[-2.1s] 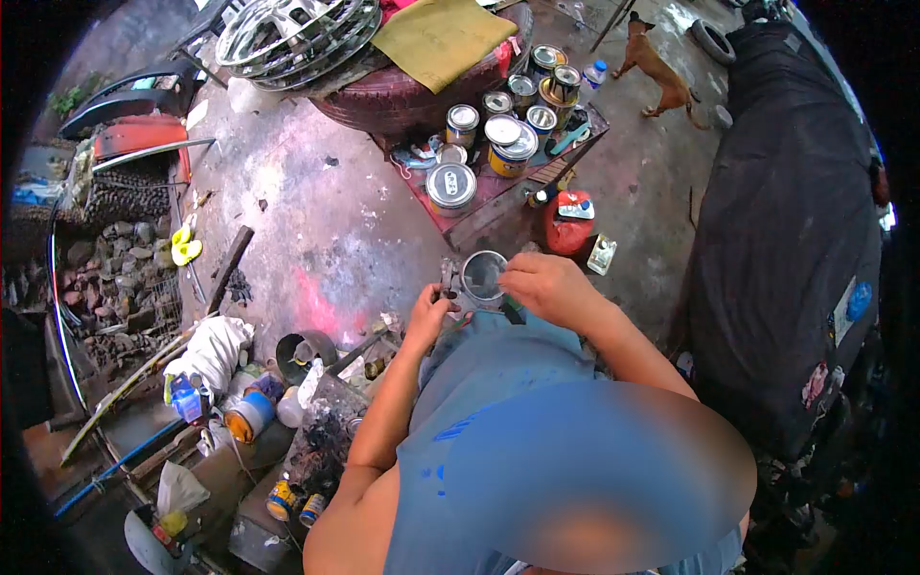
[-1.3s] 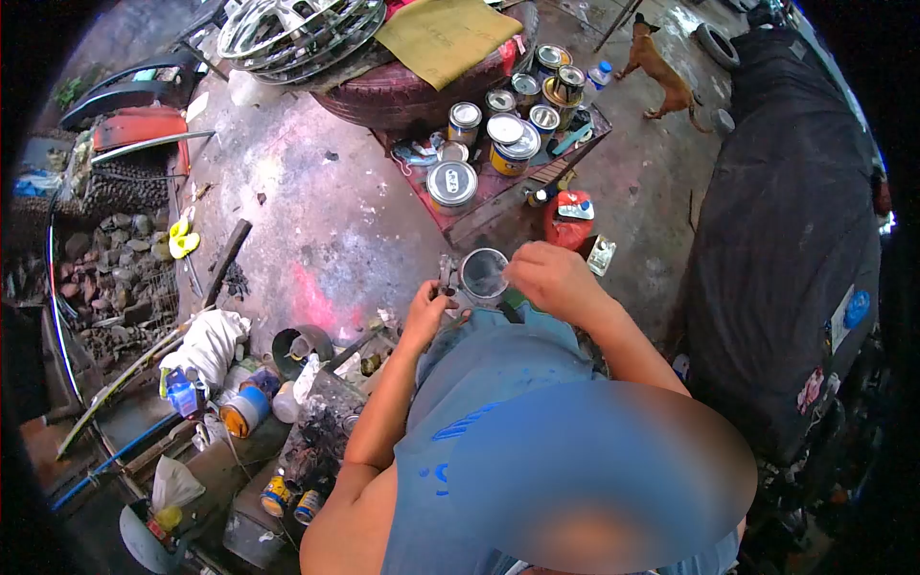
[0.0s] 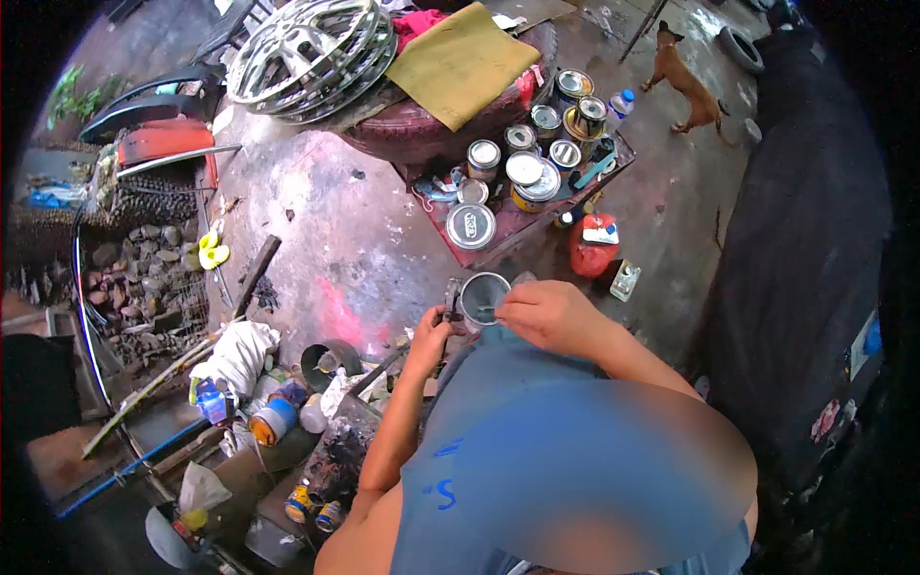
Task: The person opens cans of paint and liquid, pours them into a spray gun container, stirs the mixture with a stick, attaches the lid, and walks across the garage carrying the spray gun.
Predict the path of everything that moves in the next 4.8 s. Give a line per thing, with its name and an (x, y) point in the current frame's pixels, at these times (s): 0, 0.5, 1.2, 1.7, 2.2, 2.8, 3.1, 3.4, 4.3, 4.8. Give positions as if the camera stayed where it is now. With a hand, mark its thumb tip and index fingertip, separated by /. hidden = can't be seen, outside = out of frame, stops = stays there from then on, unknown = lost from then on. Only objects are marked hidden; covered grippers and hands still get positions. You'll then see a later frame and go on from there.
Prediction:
metal spray gun with cup: (473, 302) (494, 261) (522, 337) (542, 369) (565, 365) (562, 367) (559, 361) (548, 352) (531, 350) (534, 354)
flat stirring stick: (490, 308) (544, 245) (545, 374) (564, 428) (569, 440) (570, 441) (568, 437) (556, 421) (546, 403) (552, 411)
left hand: (450, 324)/(456, 311) (464, 281)/(470, 270) (494, 315)/(501, 310) (522, 348)/(531, 340) (539, 354)/(554, 334) (537, 357)/(552, 339) (531, 350)/(546, 336) (522, 339)/(532, 330) (504, 332)/(516, 330) (507, 334)/(517, 334)
right hand: (513, 326)/(508, 317) (555, 261)/(559, 250) (538, 390)/(546, 387) (556, 441)/(566, 439) (560, 453)/(566, 450) (554, 452)/(568, 450) (555, 451)/(568, 452) (548, 436)/(556, 435) (540, 418)/(549, 415) (545, 424)/(553, 421)

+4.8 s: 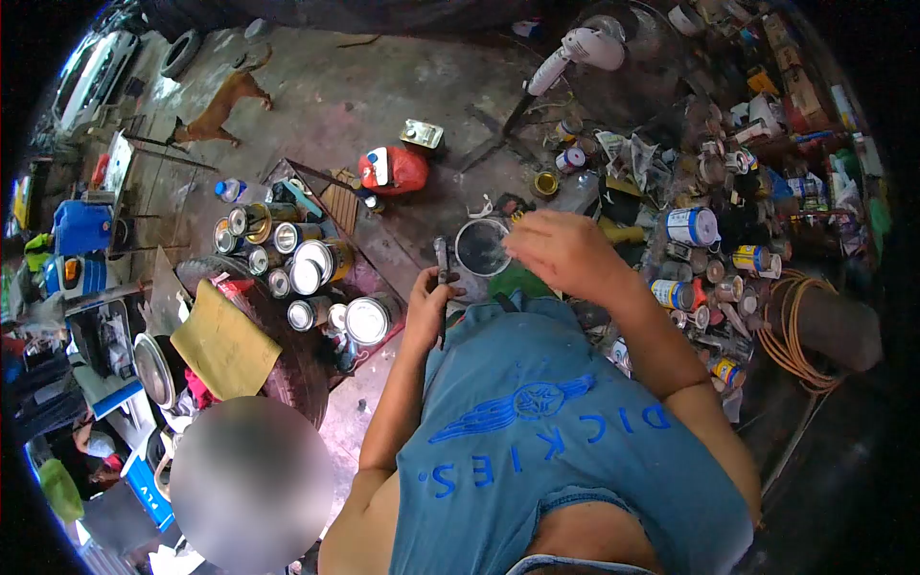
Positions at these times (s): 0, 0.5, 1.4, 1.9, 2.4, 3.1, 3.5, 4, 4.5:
metal spray gun with cup: (470, 253) (475, 249) (484, 237) (516, 222) (571, 240) (543, 243) (524, 247) (334, 275) (344, 403)
flat stirring stick: (499, 250) (509, 238) (557, 214) (592, 227) (727, 438) hidden hidden hidden hidden
left hand: (449, 288)/(451, 273) (453, 282)/(455, 269) (462, 271)/(464, 261) (497, 254)/(500, 246) (546, 262)/(553, 254) (520, 266)/(525, 255) (484, 279)/(489, 260) (333, 321)/(336, 302) (367, 410)/(358, 401)
right hand: (518, 255)/(512, 247) (527, 247)/(521, 236) (609, 212)/(606, 202) (640, 253)/(632, 254) (730, 479)/(731, 470) (660, 459)/(667, 458) (632, 395)/(645, 382) (390, 247)/(373, 223) (303, 286)/(277, 284)

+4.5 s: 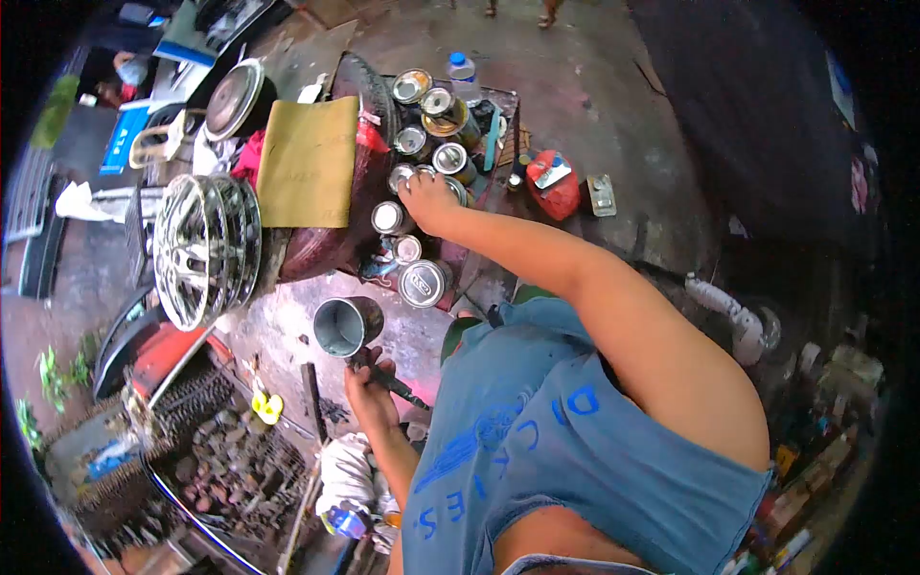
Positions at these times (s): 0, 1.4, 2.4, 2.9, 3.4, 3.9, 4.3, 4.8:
metal spray gun with cup: (352, 339) (553, 290) (451, 271) (415, 289) (414, 306) (412, 296) (403, 309) (406, 309)
round spray gun cup lid: (428, 191) (591, 298) (473, 265) (419, 274) (418, 297) (412, 285) (400, 296) (407, 296)
small paint can lid: (407, 89) (407, 89) (407, 89) (407, 89) (400, 89) (422, 102) (447, 158) (447, 159)
left hand: (364, 367)/(362, 347) (523, 313)/(527, 301) (449, 300)/(453, 289) (418, 319)/(411, 300) (430, 335)/(420, 319) (418, 326)/(415, 311) (405, 338)/(400, 318) (411, 339)/(406, 320)
right hand: (419, 210)/(404, 183) (591, 332)/(586, 280) (460, 299)/(446, 261) (402, 84)/(388, 69) (409, 103)/(393, 85) (418, 121)/(415, 87) (451, 170)/(449, 147) (447, 171)/(443, 155)

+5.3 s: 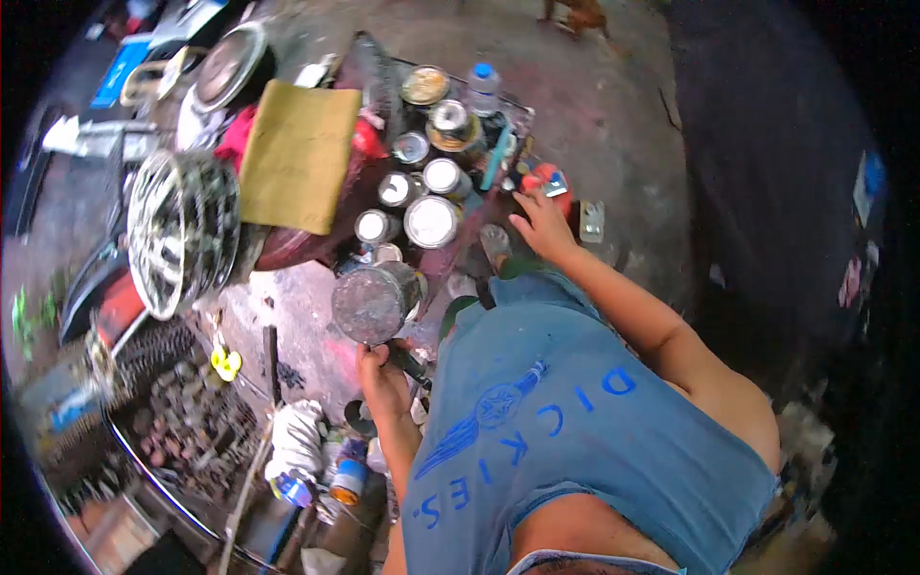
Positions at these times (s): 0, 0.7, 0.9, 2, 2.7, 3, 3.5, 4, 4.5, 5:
metal spray gun with cup: (378, 319) (527, 255) (603, 206) (674, 20) outside outside outside outside hidden hidden
round spray gun cup lid: (368, 305) (534, 236) (613, 191) (672, 10) outside outside outside outside hidden hidden
left hand: (381, 349)/(375, 317) (513, 281)/(518, 260) (590, 230)/(591, 216) (675, 32)/(672, 34) outside outside outside outside unknown
right hand: (512, 219)/(516, 195) (572, 343)/(582, 328) (583, 326)/(581, 317) unknown

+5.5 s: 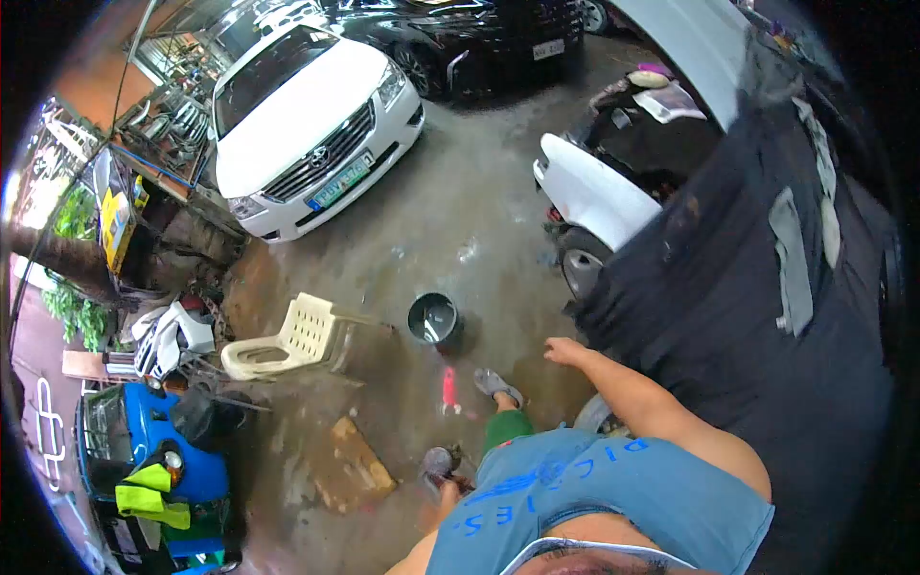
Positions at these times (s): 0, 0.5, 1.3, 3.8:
metal spray gun with cup: (443, 466) (404, 297) (419, 153) hidden
round spray gun cup lid: (437, 461) (405, 291) (419, 151) hidden
left hand: (462, 474)/(468, 472) (412, 304)/(416, 308) (420, 157)/(421, 159) (596, 3)/(597, 5)
right hand: (546, 356)/(549, 347) (519, 276)/(522, 287) (503, 132)/(512, 142) outside

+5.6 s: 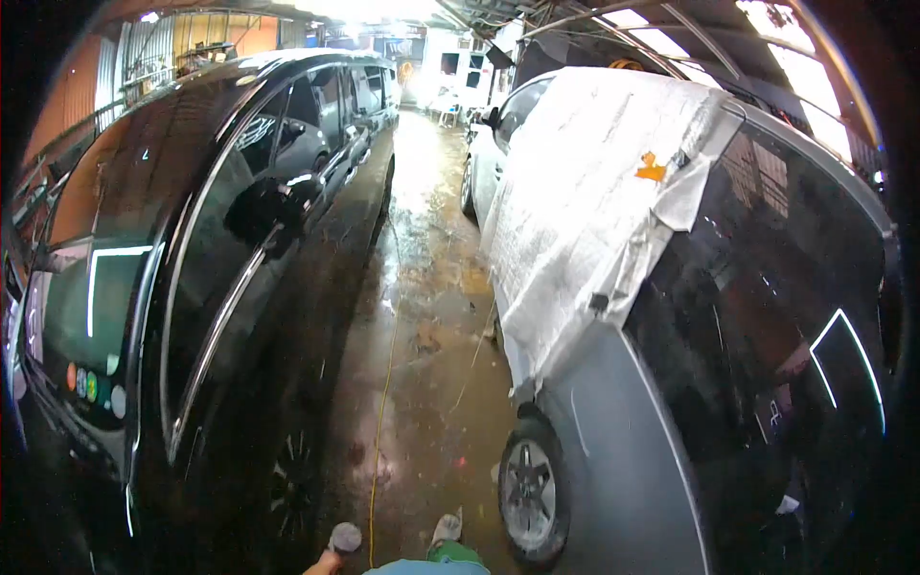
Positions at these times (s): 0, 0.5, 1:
metal spray gun with cup: hidden (361, 433) (363, 330)
round spray gun cup lid: hidden (361, 433) (365, 327)

